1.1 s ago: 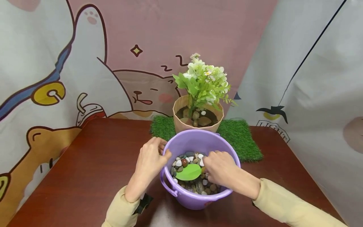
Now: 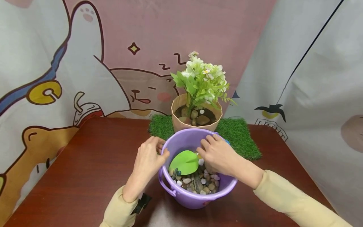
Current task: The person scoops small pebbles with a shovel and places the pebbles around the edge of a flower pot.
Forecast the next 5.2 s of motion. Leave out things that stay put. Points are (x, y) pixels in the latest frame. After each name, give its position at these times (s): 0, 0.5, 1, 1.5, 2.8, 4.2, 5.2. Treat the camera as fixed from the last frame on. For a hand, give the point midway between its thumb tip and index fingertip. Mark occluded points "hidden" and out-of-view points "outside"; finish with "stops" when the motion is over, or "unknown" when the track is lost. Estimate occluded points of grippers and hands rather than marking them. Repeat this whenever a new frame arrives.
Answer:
green toy shovel with yellow and blue handle: (187, 162) (191, 165) (192, 170) (193, 170) (192, 164) (226, 111) (229, 107)
right hand: (207, 153) (205, 155) (207, 156) (209, 156) (212, 153) (248, 111) (254, 113)

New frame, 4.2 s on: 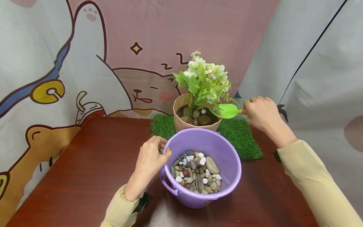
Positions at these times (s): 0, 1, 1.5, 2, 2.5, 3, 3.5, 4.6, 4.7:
green toy shovel with yellow and blue handle: (228, 111) (231, 107) (226, 125) (217, 148) (215, 161) (206, 160) (203, 159) (206, 158) (206, 158)
right hand: (250, 111) (256, 113) (259, 128) (243, 147) (237, 157) (224, 156) stops

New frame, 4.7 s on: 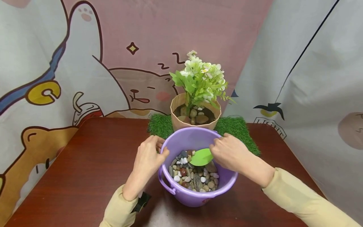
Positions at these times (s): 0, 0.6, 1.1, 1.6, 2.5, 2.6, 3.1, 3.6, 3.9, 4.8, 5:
green toy shovel with yellow and blue handle: (203, 157) (203, 157) (203, 157) (200, 159) (201, 152) (200, 153) (192, 157) (190, 157) (197, 150) (224, 118) (228, 111)
right hand: (221, 153) (222, 153) (221, 153) (219, 154) (219, 153) (219, 153) (212, 156) (212, 155) (221, 149) (244, 119) (249, 112)

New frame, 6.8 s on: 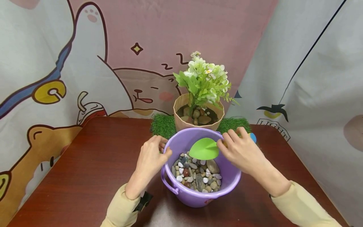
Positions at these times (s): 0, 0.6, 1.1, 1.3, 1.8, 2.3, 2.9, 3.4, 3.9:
green toy shovel with yellow and blue handle: (206, 149) (201, 156) (204, 157) (203, 157) (202, 159) (198, 167) (197, 174) (195, 174) (194, 172)
right hand: (230, 143) (217, 147) (220, 146) (218, 146) (217, 148) (212, 152) (211, 164) (208, 164) (210, 160)

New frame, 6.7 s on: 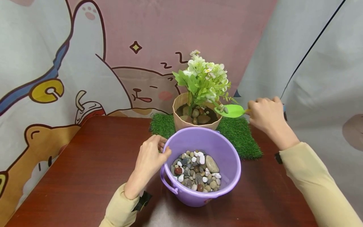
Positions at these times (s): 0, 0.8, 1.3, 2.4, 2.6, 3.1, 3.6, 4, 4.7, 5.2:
green toy shovel with yellow and blue handle: (234, 111) (233, 105) (229, 120) (201, 157) (200, 156) (202, 155) (201, 162) (198, 160) (197, 159) (196, 158)
right hand: (254, 111) (255, 108) (256, 120) (221, 151) (219, 150) (219, 147) (220, 153) (214, 150) (216, 151) (212, 149)

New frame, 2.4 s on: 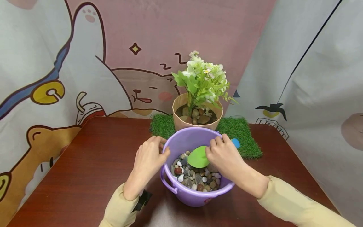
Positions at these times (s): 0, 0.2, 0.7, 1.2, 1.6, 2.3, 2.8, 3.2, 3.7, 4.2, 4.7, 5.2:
green toy shovel with yellow and blue handle: (200, 157) (200, 156) (201, 155) (201, 162) (198, 160) (197, 159) (196, 158) (194, 157) (194, 157) (191, 161) (191, 162) (194, 157)
right hand: (220, 151) (218, 150) (219, 147) (219, 153) (213, 150) (215, 151) (212, 149) (209, 149) (211, 151) (209, 154) (208, 156) (214, 152)

